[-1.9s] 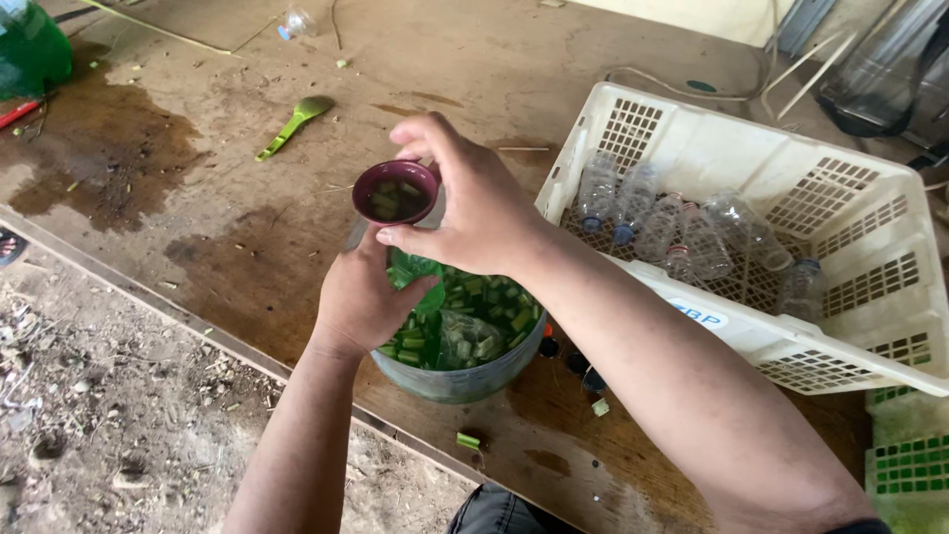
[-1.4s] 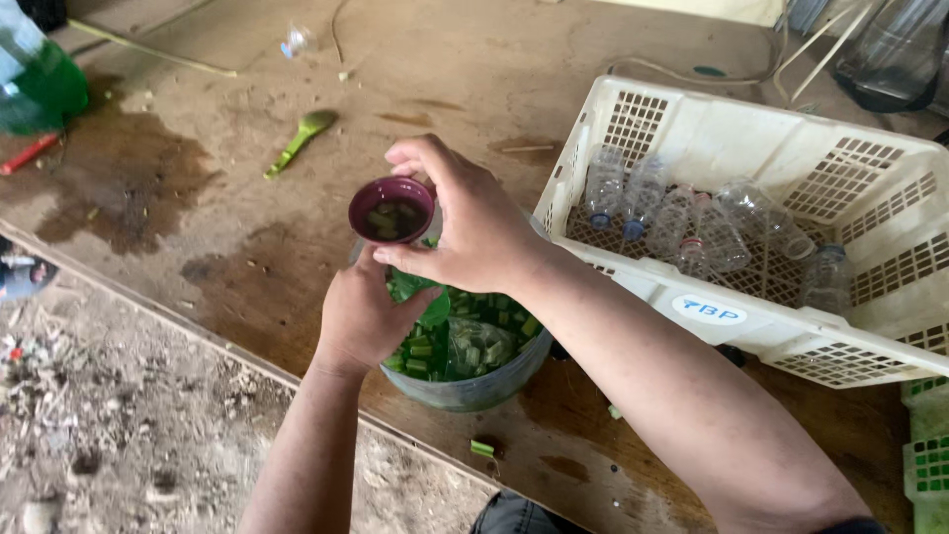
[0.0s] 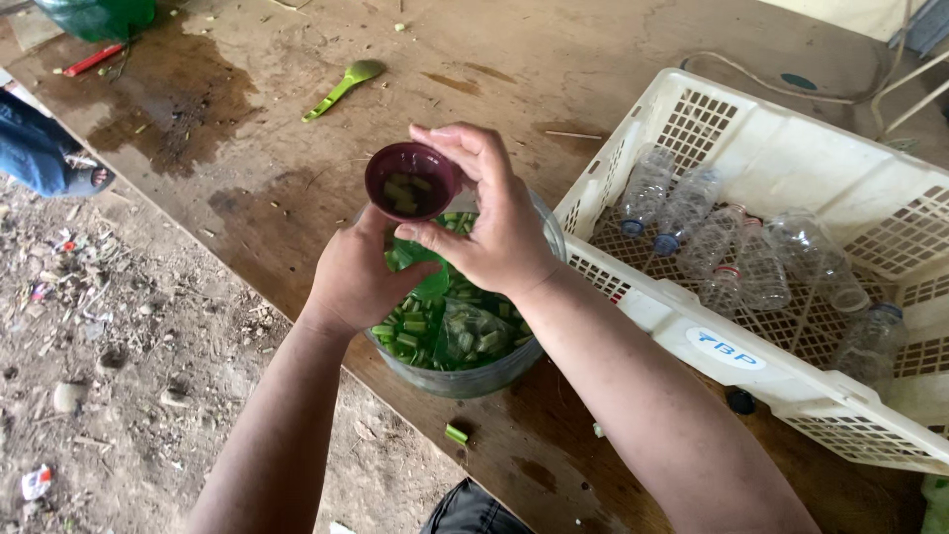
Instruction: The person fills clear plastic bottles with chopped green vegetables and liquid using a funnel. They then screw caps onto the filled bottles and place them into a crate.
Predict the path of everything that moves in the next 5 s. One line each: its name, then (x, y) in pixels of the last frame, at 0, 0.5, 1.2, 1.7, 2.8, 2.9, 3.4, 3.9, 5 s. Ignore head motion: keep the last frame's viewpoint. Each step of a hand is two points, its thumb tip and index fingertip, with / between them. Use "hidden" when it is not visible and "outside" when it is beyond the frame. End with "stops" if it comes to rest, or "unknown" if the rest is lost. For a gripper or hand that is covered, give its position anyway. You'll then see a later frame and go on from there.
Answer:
purple plastic funnel: (411, 181) (416, 165) (422, 167) (446, 162) (460, 279) (459, 279) (488, 270) stops
plastic bottle of green liquid: (421, 270) (417, 258) (415, 258) (414, 249) (408, 247) (411, 249) (396, 237) (542, 282) (680, 465)
orange bottle cap: hidden hidden hidden hidden hidden hidden hidden (722, 438) (746, 437)
left hand: (433, 263)/(405, 194) (433, 255)/(410, 179) (434, 262)/(407, 200) (432, 261)/(402, 202) (432, 261)/(396, 198) (431, 262)/(403, 204) (421, 250)/(394, 190) (543, 328)/(517, 255) (688, 505)/(712, 441)
right hand: (398, 228)/(440, 132) (400, 214)/(447, 123) (405, 224)/(449, 145) (418, 210)/(461, 141) (433, 247)/(428, 210) (434, 252)/(427, 214) (549, 235)/(565, 204) (761, 407)/(787, 390) (731, 455)/(739, 422)

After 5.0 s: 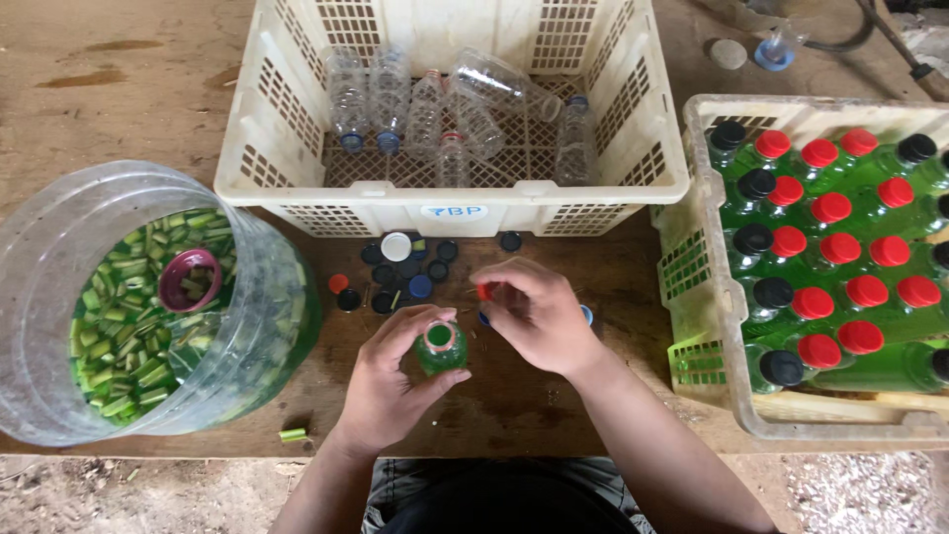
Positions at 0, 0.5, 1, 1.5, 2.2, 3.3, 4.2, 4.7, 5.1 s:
plastic bottle of green liquid: (440, 349) (494, 340) (501, 344) (509, 352) (506, 378) (675, 392) outside outside outside
orange bottle cap: (483, 292) (507, 317) (515, 323) (517, 335) (518, 368) (716, 391) outside outside outside
left hand: (465, 374)/(452, 314) (520, 355)/(513, 288) (521, 354)/(520, 286) (540, 356)/(520, 304) (533, 384)/(530, 348) (644, 417)/(635, 336) outside outside (939, 119)/(936, 92)
right hand: (489, 310)/(477, 282) (512, 342)/(517, 319) (512, 348)/(512, 318) (517, 355)/(519, 334) (522, 376)/(502, 350) (615, 392)/(656, 366) outside outside (886, 159)/(889, 134)

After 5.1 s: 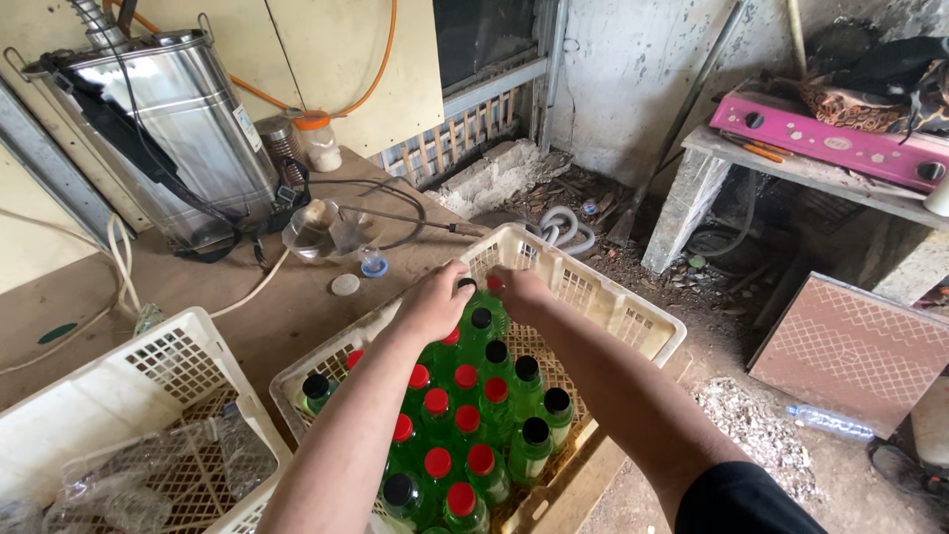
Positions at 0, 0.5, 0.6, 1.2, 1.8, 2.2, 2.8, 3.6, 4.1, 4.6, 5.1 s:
orange bottle cap: (495, 282) (493, 283) (506, 304) stops
left hand: (471, 287)/(465, 269) (465, 295)/(460, 274) (466, 297)/(460, 274) (418, 329)/(411, 297) (95, 491)/(59, 447) outside/(25, 525) outside outside outside outside outside
right hand: (497, 294)/(489, 278) (493, 294)/(490, 271) (492, 294)/(492, 262) (497, 285)/(507, 256) (456, 285)/(461, 267) (193, 473)/(192, 436) outside/(158, 470) outside outside outside outside

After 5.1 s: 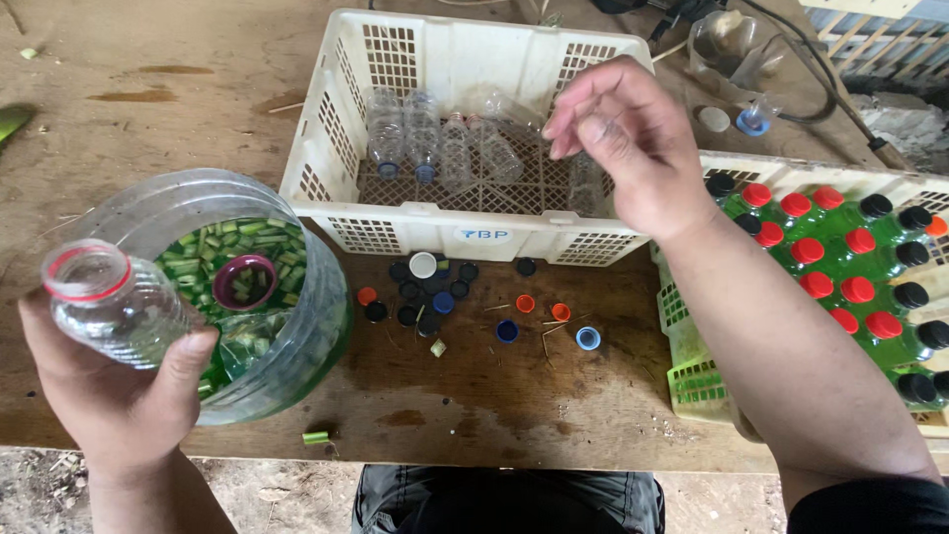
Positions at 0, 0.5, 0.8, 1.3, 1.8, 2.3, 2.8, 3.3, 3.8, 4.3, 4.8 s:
clear bottle with red neck ring: (126, 311) (85, 281) (86, 282) (98, 280) (109, 273) (129, 284) (132, 283) (134, 282) (140, 274) (81, 288) (89, 282)
red bottle cap: hidden hidden hidden hidden hidden hidden (408, 206) (389, 179) (451, 278) hidden hidden
left hand: (205, 331)/(109, 294) (153, 297)/(79, 264) (139, 304)/(69, 271) (171, 292)/(71, 265) (179, 289)/(76, 238) (193, 305)/(90, 245) (197, 303)/(98, 249) (197, 302)/(106, 249) (205, 298)/(128, 240) (148, 301)/(61, 264) (162, 297)/(66, 257)
right hand: (584, 130)/(572, 116) (444, 211)/(435, 180) (340, 226)/(336, 197) (296, 226)/(292, 201) (348, 191)/(348, 177) (415, 209)/(419, 219) (400, 199)/(393, 205) (386, 187)/(388, 190) (461, 272)/(453, 272) (303, 286)/(316, 263) (315, 366)/(261, 317)

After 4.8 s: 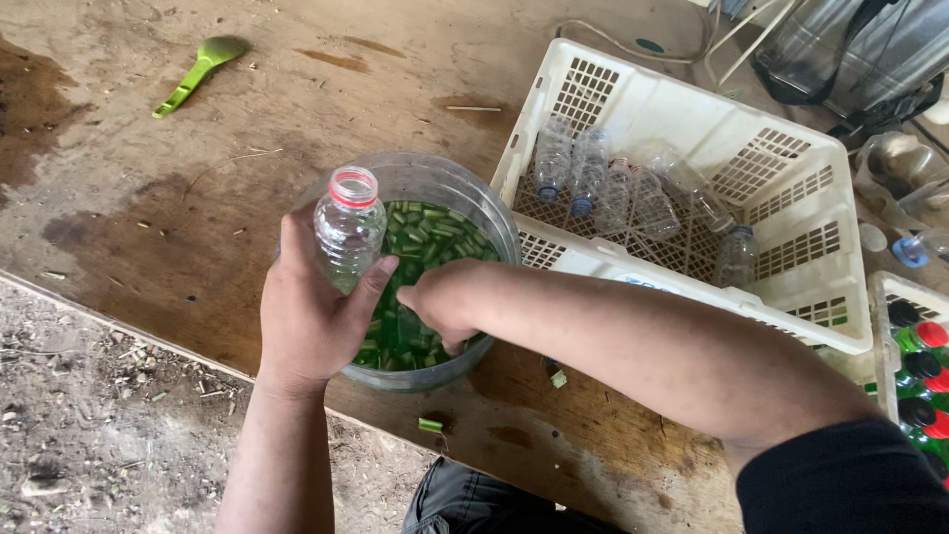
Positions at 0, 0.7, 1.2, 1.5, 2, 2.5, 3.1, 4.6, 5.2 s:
purple plastic funnel: hidden hidden hidden hidden (427, 279) hidden hidden (430, 213) (436, 244)
clear bottle with red neck ring: (348, 230) (357, 228) (352, 230) (354, 227) (351, 223) (348, 228) (353, 224) (347, 228) (376, 306)
left hand: (392, 261)/(330, 200) (397, 260)/(332, 195) (395, 261)/(331, 201) (396, 260)/(330, 197) (394, 255)/(329, 196) (393, 257)/(328, 200) (397, 256)/(329, 197) (390, 258)/(327, 203) (399, 340)/(409, 270)
right hand: (452, 359)/(405, 294) (452, 275)/(437, 272) (486, 327)/(428, 284) (482, 346)/(434, 278) (436, 262)/(411, 256) (453, 309)/(393, 282) (434, 297)/(439, 281) (445, 214)/(377, 218) (440, 285)/(396, 211)

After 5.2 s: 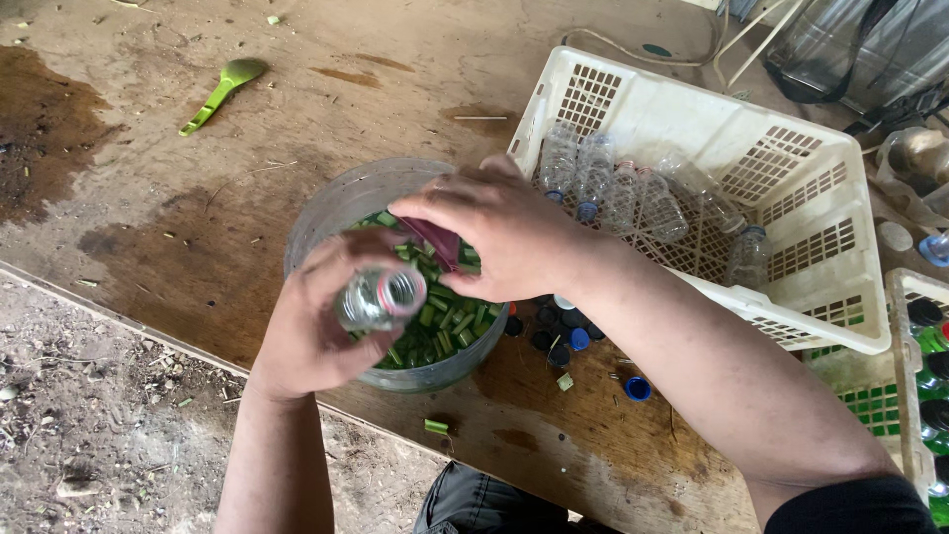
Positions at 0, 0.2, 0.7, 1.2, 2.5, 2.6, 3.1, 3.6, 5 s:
purple plastic funnel: (433, 240) (419, 247) (467, 150) (416, 187) (368, 168) (371, 172) (349, 169) (344, 167) (335, 173)
clear bottle with red neck ring: (375, 298) (397, 310) (387, 272) (385, 271) (365, 246) (366, 248) (353, 247) (350, 248) (346, 255)
left hand: (397, 331)/(405, 264) (395, 351)/(417, 283) (413, 305)/(389, 234) (414, 299)/(382, 222) (402, 264)/(341, 196) (404, 264)/(344, 196) (395, 261)/(330, 191) (392, 259)/(326, 195) (383, 263)/(315, 199)
right hand: (440, 282)/(395, 210) (431, 291)/(389, 218) (476, 202)/(470, 123) (423, 249)/(423, 163) (401, 311)/(402, 303) (393, 289)/(392, 276) (420, 308)/(438, 273) (431, 309)/(406, 260) (440, 224)/(435, 104)

